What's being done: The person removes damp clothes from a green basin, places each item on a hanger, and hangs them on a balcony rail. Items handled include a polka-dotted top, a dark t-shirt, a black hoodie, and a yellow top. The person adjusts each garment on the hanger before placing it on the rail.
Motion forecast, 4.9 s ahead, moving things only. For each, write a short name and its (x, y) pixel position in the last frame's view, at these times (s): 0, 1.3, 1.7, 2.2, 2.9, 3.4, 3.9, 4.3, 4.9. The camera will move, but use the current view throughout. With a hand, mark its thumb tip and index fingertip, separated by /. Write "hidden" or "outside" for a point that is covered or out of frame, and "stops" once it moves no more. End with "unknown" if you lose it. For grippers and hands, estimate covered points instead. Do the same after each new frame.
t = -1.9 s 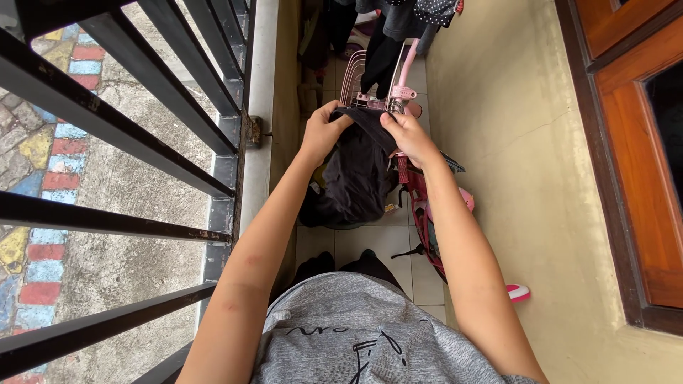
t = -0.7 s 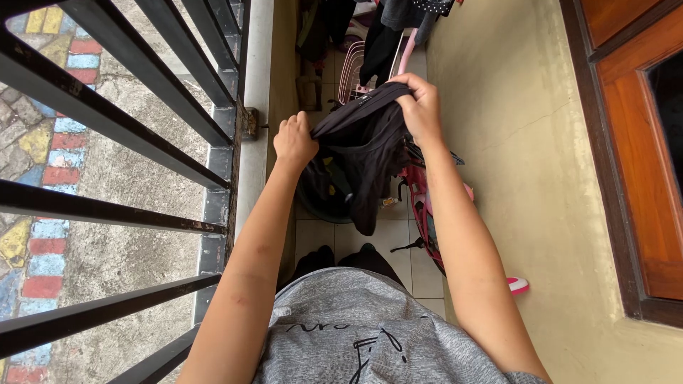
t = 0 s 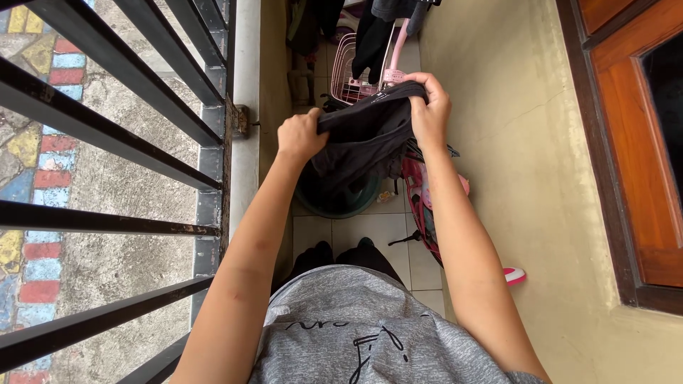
dark t-shirt: (361, 139) (351, 165) (362, 170) (382, 147) (390, 124) (390, 123) (390, 123) (387, 125) (380, 126)
left hand: (322, 136)/(316, 120) (324, 140)/(327, 134) (343, 146)/(347, 148) (366, 133)/(371, 134) (378, 111)/(382, 114) (375, 109)/(381, 111) (375, 109)/(381, 113) (371, 112)/(376, 115) (362, 116)/(367, 121)
right hand: (410, 94)/(402, 79) (396, 153)/(386, 147) (393, 170)/(391, 162) (415, 146)/(413, 141) (425, 132)/(425, 126) (429, 132)/(427, 128) (436, 129)/(432, 125) (420, 130)/(418, 130) (405, 149)/(406, 149)

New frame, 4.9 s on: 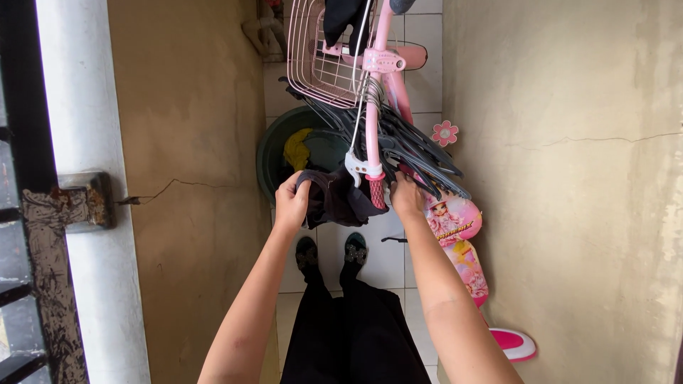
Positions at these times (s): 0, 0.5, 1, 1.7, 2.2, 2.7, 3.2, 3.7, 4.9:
dark t-shirt: (337, 198) (333, 212) (327, 229) (286, 291) (235, 362) (205, 335) outside outside outside
black plastic hanger: hidden (410, 153) (401, 160) (424, 181) (440, 197) (443, 224) (418, 268) (393, 349) (232, 344)
left hand: (307, 180)/(315, 190) (305, 193)/(314, 202) (298, 208)/(308, 214) (253, 249)/(262, 244) (185, 295)/(197, 288) (107, 266)/(144, 241) outside/(21, 367) outside outside/(151, 350)
right hand: (392, 184)/(395, 180) (412, 189)/(413, 187) (427, 200)/(429, 198) (461, 240)/(468, 245) (487, 275)/(498, 284) (488, 294)/(497, 323) (467, 333)/(481, 330) outside outside

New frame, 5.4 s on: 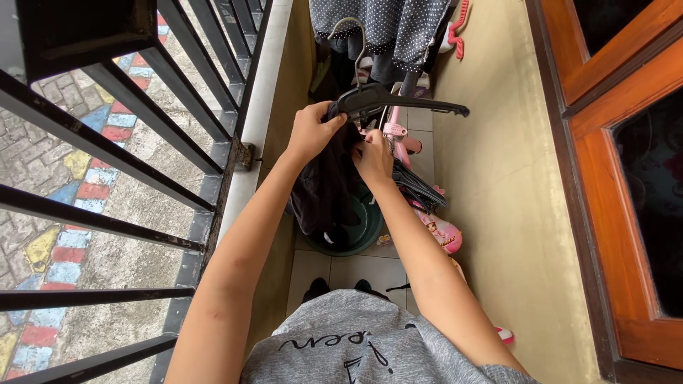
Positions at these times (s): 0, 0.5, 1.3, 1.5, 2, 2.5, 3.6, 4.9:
dark t-shirt: (326, 179) (340, 178) (344, 168) (345, 172) (344, 178) (342, 182) (348, 166) (346, 160)
black plastic hanger: (365, 97) (345, 109) (329, 105) (336, 107) (343, 112) (344, 118) (392, 96) (332, 90)
left hand: (339, 116)/(340, 117) (319, 122)/(320, 123) (301, 117)/(304, 114) (310, 121)/(313, 116) (316, 127)/(318, 124) (318, 132)/(318, 128) (263, 122)/(273, 116) (301, 106)/(290, 96)
right hand: (356, 152)/(358, 150) (407, 150)/(398, 135) (424, 122)/(413, 113) (407, 117)/(398, 107) (382, 114)/(387, 92) (392, 123)/(391, 129) (438, 117)/(432, 118) (428, 135)/(428, 125)

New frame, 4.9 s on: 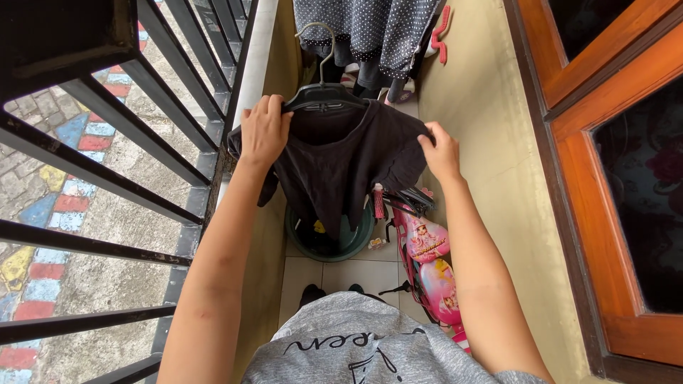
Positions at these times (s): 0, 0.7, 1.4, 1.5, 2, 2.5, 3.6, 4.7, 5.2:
dark t-shirt: (339, 165) (335, 170) (348, 161) (352, 154) (361, 146) (364, 146) (366, 154) (348, 116) (324, 67)
black plastic hanger: (323, 96) (330, 107) (369, 86) (378, 77) (406, 61) (409, 59) (380, 69) outside outside
left hand: (293, 112)/(281, 103) (299, 123)/(290, 115) (253, 138)/(266, 135) (256, 142)/(268, 145) (275, 150)/(276, 157) (250, 144)/(243, 149) (309, 125)/(297, 93) (303, 66)/(285, 19) (287, 1)/outside
right hand: (420, 138)/(419, 129) (398, 129)/(389, 116) (426, 115)/(426, 112) (436, 111)/(435, 110) (458, 106)/(454, 108) (458, 111)/(458, 110) (439, 116)/(439, 115) (435, 44)/(437, 40) outside

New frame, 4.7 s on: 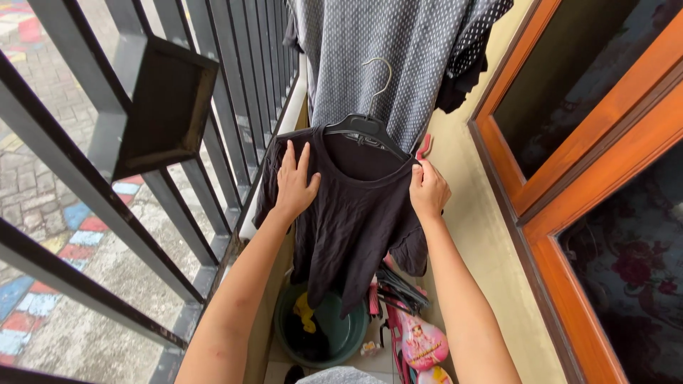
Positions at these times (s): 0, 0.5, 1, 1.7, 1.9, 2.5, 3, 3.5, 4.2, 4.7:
dark t-shirt: (350, 213) (333, 176) (336, 150) (361, 111) (367, 94) (386, 53) (383, 34) (385, 34) (384, 39) (383, 41)
black plastic hanger: (363, 126) (361, 73) (368, 26) outside outside outside outside outside outside outside
left hand: (317, 175)/(308, 143) (311, 133)/(302, 96) (317, 100)/(309, 59) (342, 38)/outside (346, 15)/outside outside outside outside outside outside
right hand: (417, 166)/(418, 164) (416, 126)/(418, 126) (427, 89)/(428, 92) (465, 12)/(466, 17) outside outside outside outside outside outside

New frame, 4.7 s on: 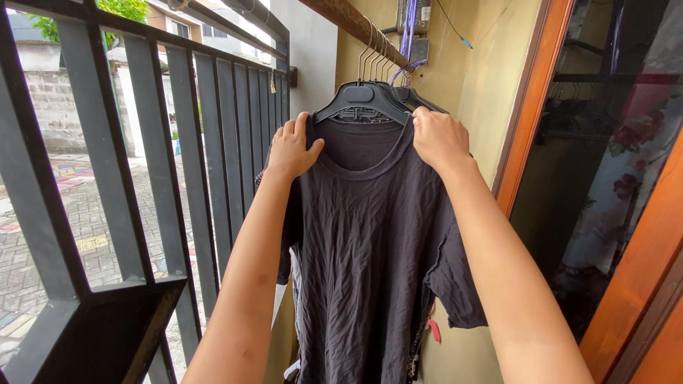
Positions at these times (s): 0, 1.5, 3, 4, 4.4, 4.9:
dark t-shirt: (363, 251) (353, 250) (353, 264) (368, 270) stops
black plastic hanger: (359, 95) (358, 110) (358, 110) (358, 110) hidden hidden
left hand: (323, 144)/(305, 114) (431, 283)/(406, 288) (417, 353)/(411, 327) outside/(384, 354) outside/(359, 375) outside
right hand: (420, 122)/(417, 123) (461, 263)/(463, 260) (500, 325)/(515, 309) (446, 374)/(460, 343) outside/(423, 363) outside

